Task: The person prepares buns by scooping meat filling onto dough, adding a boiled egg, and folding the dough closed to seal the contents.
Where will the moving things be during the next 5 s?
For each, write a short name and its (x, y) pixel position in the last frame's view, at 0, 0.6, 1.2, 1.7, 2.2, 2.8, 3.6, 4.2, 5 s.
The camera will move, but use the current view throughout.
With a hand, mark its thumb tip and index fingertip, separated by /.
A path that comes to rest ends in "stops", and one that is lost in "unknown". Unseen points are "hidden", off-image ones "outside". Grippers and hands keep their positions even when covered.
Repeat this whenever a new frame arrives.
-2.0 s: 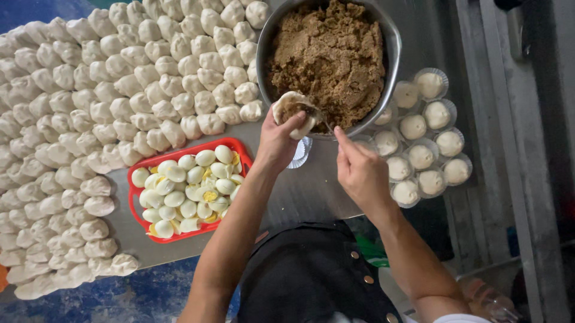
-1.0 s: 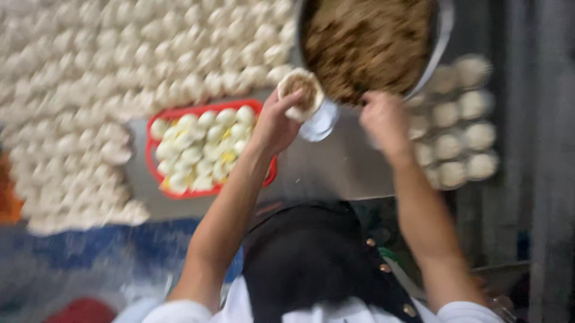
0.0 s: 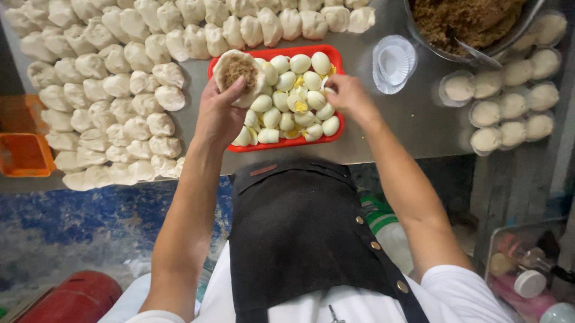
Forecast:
white dough bun: (239, 76) (294, 100) (309, 104) (312, 80) (324, 85) (344, 118) (345, 127) (347, 107) (351, 126)
boiled egg piece: (327, 85) (296, 94) (307, 102) (303, 74) (319, 81) (343, 112) hidden hidden hidden
left hand: (242, 80)/(241, 60) (285, 93)/(301, 82) (306, 105)/(316, 85) (310, 78)/(311, 62) (327, 87)/(322, 66) (343, 115)/(351, 92) (338, 131)/(356, 110) (334, 94)/(342, 72) (354, 133)/(362, 100)
right hand: (324, 92)/(324, 84) (302, 101)/(304, 89) (331, 108)/(332, 91) (329, 111)/(341, 95) (345, 101)/(355, 95) (364, 123)/(368, 102) (352, 133)/(353, 120) (348, 121)/(355, 108) (365, 133)/(375, 112)

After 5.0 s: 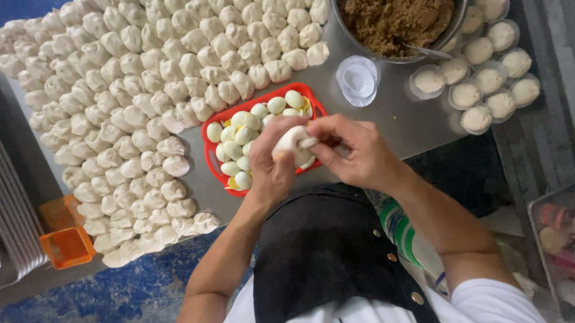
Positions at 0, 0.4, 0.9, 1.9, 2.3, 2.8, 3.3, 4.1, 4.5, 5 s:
white dough bun: (295, 146) (303, 131) (317, 141) (388, 78) (372, 89) (479, 103) (460, 86) hidden hidden hidden
white dough bun: (176, 165) (176, 165) (176, 165) (176, 165) (176, 165) (176, 165) (182, 162) (192, 158) (221, 201) (203, 215)
white paper liner: (358, 80) (358, 80) (358, 80) (358, 80) (355, 95) (457, 111) hidden hidden hidden hidden
stack of white paper liners: (358, 87) (358, 87) (358, 87) (358, 87) (370, 79) (354, 89) stops
left hand: (287, 154)/(301, 121) (294, 132)/(297, 110) (303, 135)/(315, 117) (357, 84)/(357, 89) (335, 86)/(348, 90) (333, 90)/(334, 90) (320, 112)/(326, 106) (194, 215)/(210, 199) (154, 189)/(167, 155) (116, 218)/(143, 128)
right hand: (313, 147)/(311, 128) (317, 131)/(318, 123) (321, 140)/(323, 130) (372, 92)/(378, 74) (365, 104)/(362, 84) (446, 116)/(479, 93) (434, 97)/(472, 75) (189, 169)/(178, 160) (188, 209)/(185, 203) (168, 227)/(131, 181)

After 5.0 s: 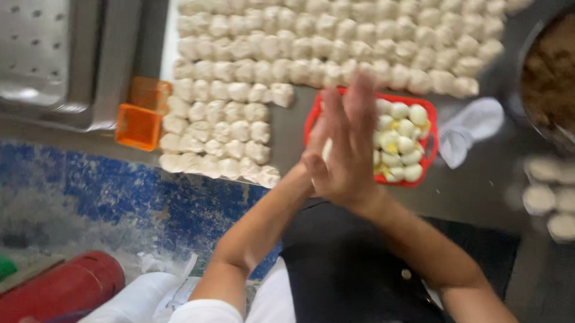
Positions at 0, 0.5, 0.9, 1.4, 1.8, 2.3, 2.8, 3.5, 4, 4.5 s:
metal spoon: (545, 144) (545, 144) (521, 152) (500, 131) (493, 148) (529, 132) (539, 139) (538, 139) (556, 135) outside
white dough bun: (327, 151) (347, 179) (404, 168) (432, 148) (447, 141) (504, 119) (496, 126) (483, 121) (483, 125) (488, 123)
left hand: (302, 103)/(343, 43) (381, 194)/(383, 162) (443, 177)/(446, 162) (455, 142)/(457, 135) (474, 140)/(476, 136) (527, 101)/(542, 100) (536, 123)/(538, 112) (518, 120)/(518, 108) (521, 122)/(524, 112) (521, 112)/(528, 106)
right hand: (306, 142)/(339, 78) (383, 186)/(395, 177) (556, 156)/outside (546, 159)/(536, 145) (533, 158)/(523, 149) (564, 171)/outside outside (563, 176)/(570, 160) (574, 178)/outside outside

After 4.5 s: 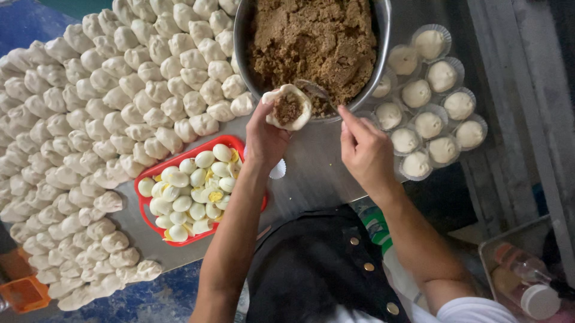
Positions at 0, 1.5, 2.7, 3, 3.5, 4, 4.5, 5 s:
metal spoon: (319, 92) (344, 93) stops
white dough bun: (287, 107) (148, 194) (187, 187) (185, 181) (197, 187) (212, 192) (219, 196) (219, 183)
boiled egg piece: hidden (220, 163) (188, 187) (187, 183) (202, 190) hidden hidden hidden
left hand: (272, 102)/(281, 89) (132, 198)/(140, 180) (174, 192)/(181, 169) (183, 192)/(174, 167) (201, 192)/(197, 174) (214, 194)/(217, 176) (218, 210)/(222, 174) (211, 192)/(206, 153)
right hand: (344, 125)/(341, 107) (223, 181)/(215, 167) (207, 189)/(207, 172) (207, 191)/(212, 182) (217, 187)/(222, 179) (227, 198)/(215, 195) (227, 200)/(222, 191) (230, 193)/(227, 184)

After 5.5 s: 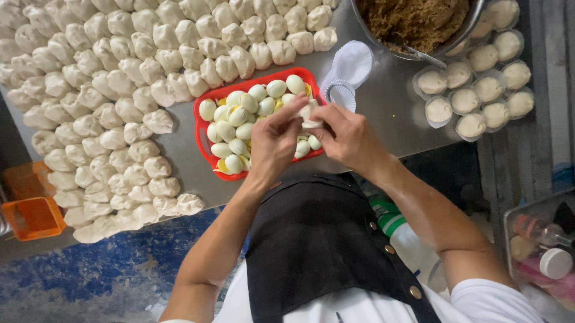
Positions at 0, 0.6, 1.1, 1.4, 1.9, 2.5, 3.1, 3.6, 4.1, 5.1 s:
white dough bun: (310, 114) (320, 117) (331, 128) (326, 121) (344, 117) (355, 138) (383, 64) (408, 123) (475, 147) (453, 130)
white paper liner: hidden hidden hidden hidden hidden hidden (355, 79) (369, 121) (451, 151) (451, 140)
left hand: (301, 118)/(306, 95) (289, 122)/(297, 83) (305, 127)/(326, 111) (303, 107)/(317, 91) (314, 113)/(333, 98) (328, 132)/(331, 137) (348, 119)/(345, 113) (349, 101)/(363, 96) (344, 109)/(345, 111) (264, 124)/(280, 125)
right hand: (310, 127)/(312, 110) (326, 124)/(323, 112) (332, 137)/(329, 125) (330, 131)/(331, 120) (334, 128)/(340, 120) (345, 153)/(350, 136) (365, 75)/(364, 56) (377, 135)/(382, 111) (441, 150)/(466, 140) (359, 132)/(362, 131)

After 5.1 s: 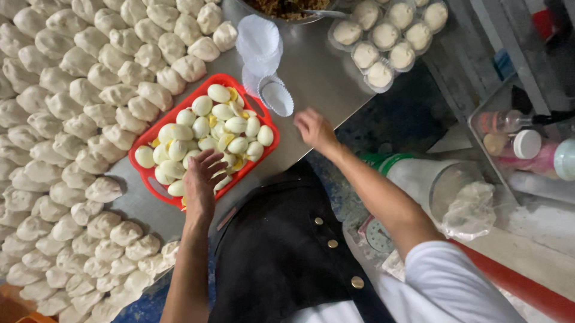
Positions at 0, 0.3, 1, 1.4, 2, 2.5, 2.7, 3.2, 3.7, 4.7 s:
metal spoon: (325, 13) (325, 13) (325, 13) (325, 13) (325, 13) (325, 13) (315, 10) outside (291, 38) (288, 26)
white dough bun: (103, 189) (106, 188) (113, 185) (143, 217) (120, 223) (194, 226) (207, 196) (262, 111) (253, 62) (239, 54)
left hand: (190, 159)/(212, 150) (195, 168)/(215, 162) (160, 247)/(175, 227) (57, 244)/(61, 197) (10, 243)/(36, 164) (205, 238)/(207, 225) (213, 205)/(211, 193) (254, 109)/(253, 97) (255, 55)/(254, 47) (228, 43)/(236, 30)
right hand: (297, 121)/(299, 118) (342, 162)/(336, 144) (105, 200)/(88, 191) (109, 234)/(91, 228) (27, 265)/outside (189, 226)/(184, 220) (260, 59)/(259, 41) (310, 13)/(310, 9) (307, 35)/(299, 35) (314, 28)/(304, 25)

